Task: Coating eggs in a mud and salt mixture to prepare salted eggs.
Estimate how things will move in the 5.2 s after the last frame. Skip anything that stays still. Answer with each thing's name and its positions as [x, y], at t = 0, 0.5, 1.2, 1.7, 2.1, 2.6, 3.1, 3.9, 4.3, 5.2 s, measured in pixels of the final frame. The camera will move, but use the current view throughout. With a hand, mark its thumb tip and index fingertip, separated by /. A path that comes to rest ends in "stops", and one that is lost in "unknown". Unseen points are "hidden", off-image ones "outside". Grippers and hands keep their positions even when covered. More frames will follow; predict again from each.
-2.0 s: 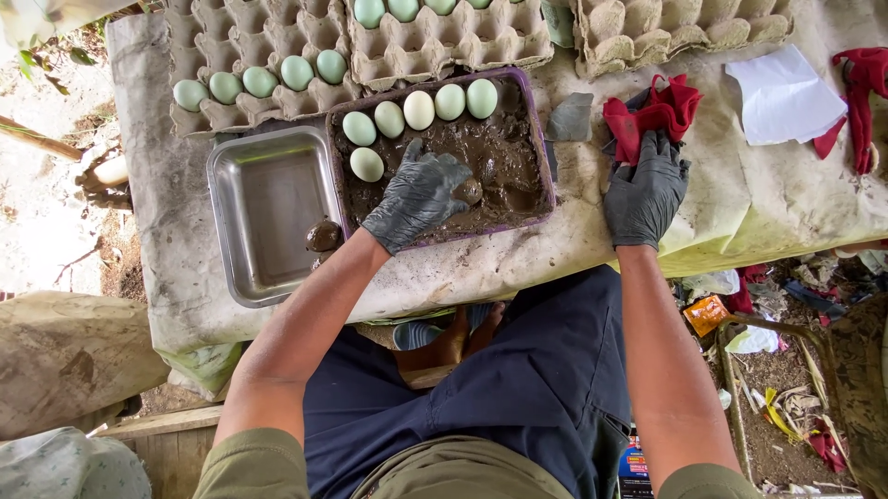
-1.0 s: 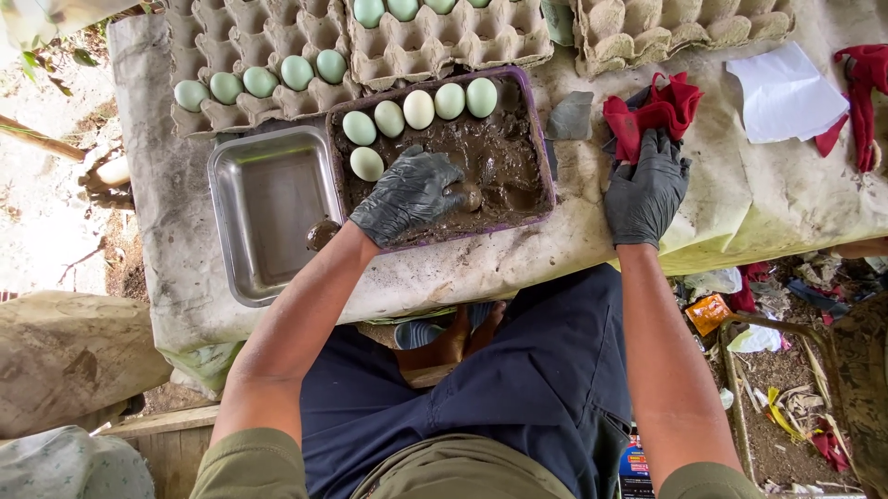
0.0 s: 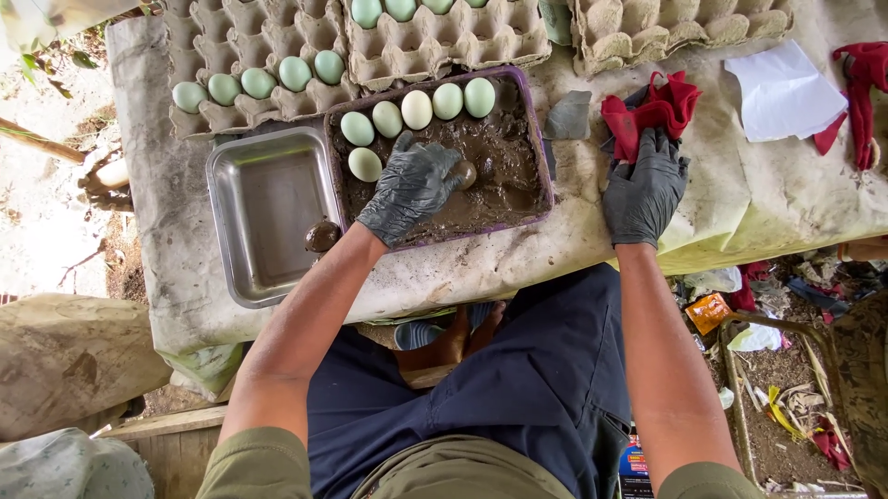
mud-coated egg: [462, 175] [464, 182] [464, 182] [451, 190] [437, 190] [358, 173] [309, 201] hidden hidden [320, 207]
pale duck egg: [365, 165] [365, 165] [365, 165] [365, 165] [365, 165] [365, 165] [365, 165] [368, 164] [379, 166] [436, 188]
left hand: [468, 179]/[456, 162] [467, 188]/[456, 171] [471, 190]/[459, 173] [463, 205]/[449, 175] [452, 205]/[443, 185] [377, 179]/[363, 153] [327, 214]/[308, 198] [371, 173]/[365, 142] [386, 179]/[383, 145] [447, 199]/[429, 175]

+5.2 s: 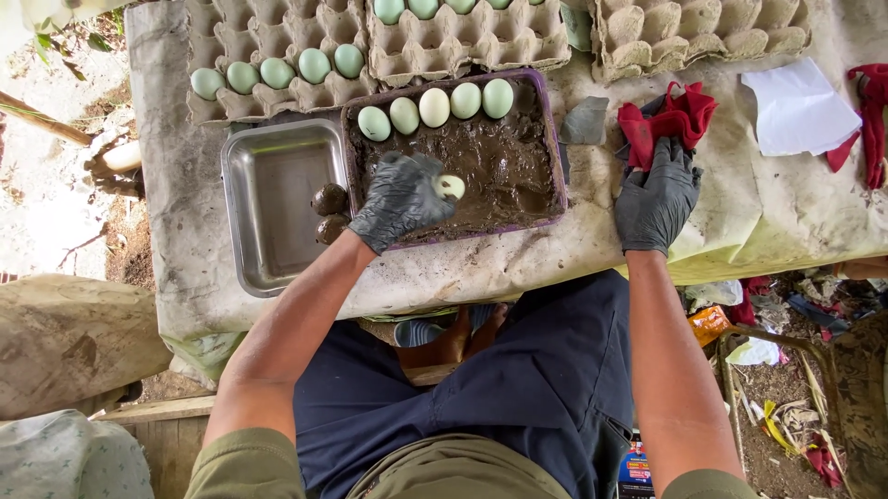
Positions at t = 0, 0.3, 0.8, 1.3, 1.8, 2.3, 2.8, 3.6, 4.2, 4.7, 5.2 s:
pale duck egg: [448, 187] [469, 179] [467, 199] [469, 196] [472, 193] [464, 196] [467, 197] [467, 200] [470, 198] [473, 198] [467, 189]
left hand: [457, 199]/[440, 173] [464, 174]/[466, 164] [461, 203]/[454, 182] [465, 207]/[461, 184] [472, 191]/[474, 161] [462, 203]/[473, 176] [474, 209]/[467, 181] [461, 212]/[452, 184] [459, 202]/[441, 184] [478, 196]/[473, 179] [463, 190]/[452, 186]

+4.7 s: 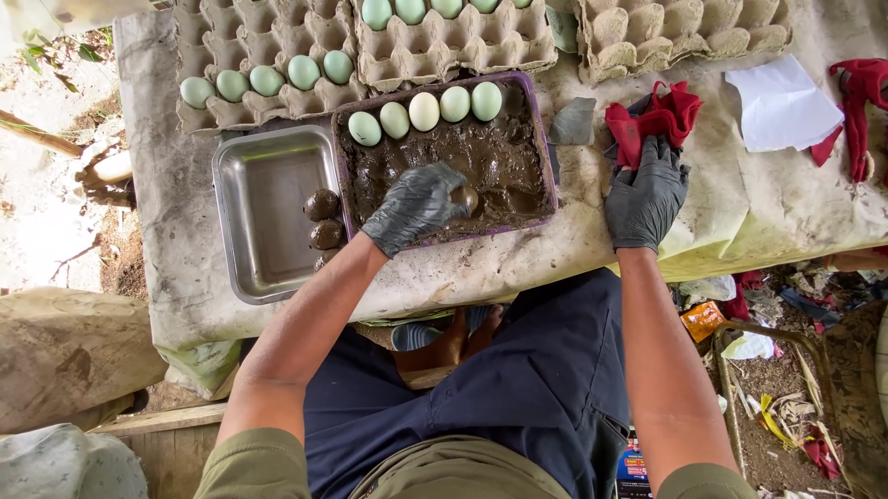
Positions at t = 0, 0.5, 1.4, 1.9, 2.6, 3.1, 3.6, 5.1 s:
left hand: [468, 197]/[463, 181] [454, 192]/[443, 188] [480, 184]/[478, 177] [443, 191]/[430, 189] [464, 207]/[452, 184] [472, 192]/[466, 179] [469, 195]/[461, 185] [446, 174]/[439, 173]

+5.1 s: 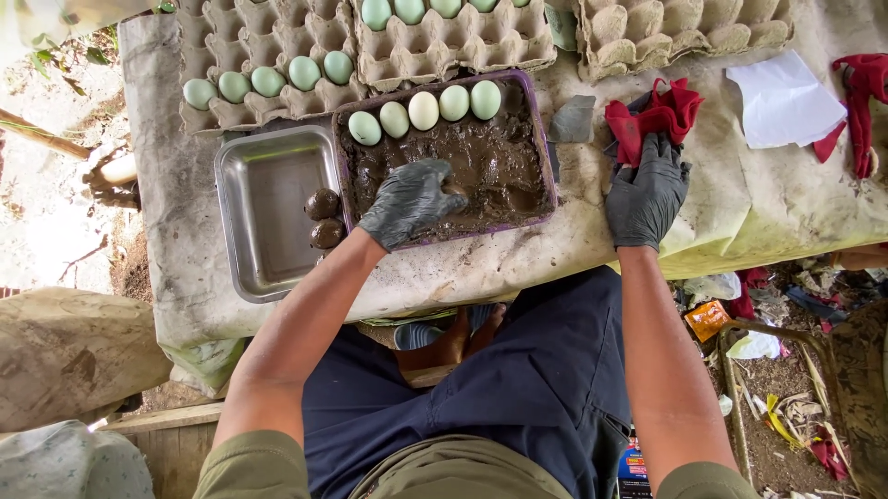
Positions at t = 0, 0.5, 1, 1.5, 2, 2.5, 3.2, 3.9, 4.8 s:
pale duck egg: [451, 189] [457, 204] [476, 195] [470, 180] [469, 179] [474, 184] [389, 156] [309, 165] hidden
left hand: [446, 172]/[439, 170] [456, 200]/[451, 193] [483, 190]/[468, 181] [476, 175]/[468, 169] [477, 179]/[472, 165] [473, 203]/[470, 171] [399, 157]/[397, 143] [315, 181]/[310, 159] [372, 137]/[367, 107]

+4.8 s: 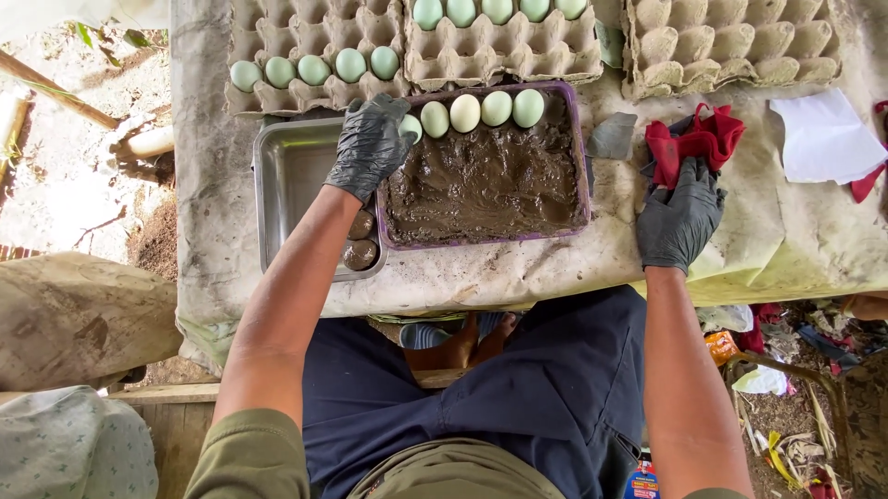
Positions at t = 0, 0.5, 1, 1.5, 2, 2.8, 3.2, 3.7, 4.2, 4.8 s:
pale green duck egg: [408, 128] [407, 128] [408, 131] [496, 201] [493, 207] [473, 209] [478, 202] [477, 202] [480, 207] [507, 205]
left hand: [408, 136]/[407, 106] [408, 141]/[407, 108] [407, 141]/[406, 110] [504, 222]/[497, 185] [492, 215]/[490, 191] [477, 202]/[466, 188] [476, 204]/[467, 190] [469, 194]/[473, 190] [481, 200]/[473, 195] [514, 211]/[515, 192]

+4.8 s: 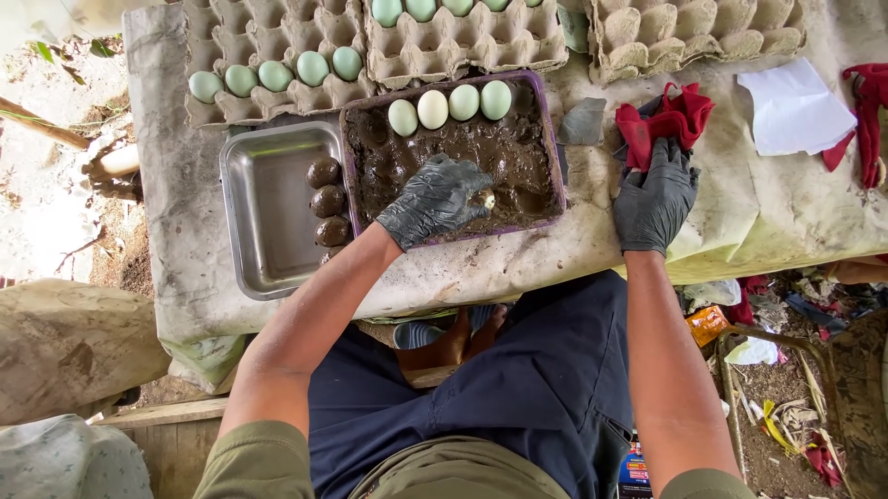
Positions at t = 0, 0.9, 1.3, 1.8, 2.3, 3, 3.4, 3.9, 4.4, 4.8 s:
pale green duck egg: [481, 200] [470, 194] [473, 187] [475, 183] [480, 195] [473, 177] [480, 194] [495, 178] [483, 163] [486, 190]
left hand: [488, 205]/[489, 185] [481, 211]/[464, 183] [475, 205]/[469, 176] [468, 201]/[469, 175] [473, 208]/[474, 184] [473, 177]/[475, 160] [486, 212]/[482, 179] [497, 190]/[502, 167] [485, 172]/[485, 142] [492, 194]/[489, 182]
right hand: [631, 168]/[657, 138] [629, 165]/[651, 132] [608, 169]/[627, 140] [614, 179]/[633, 143] [607, 181]/[636, 145] [603, 179]/[637, 144] stops

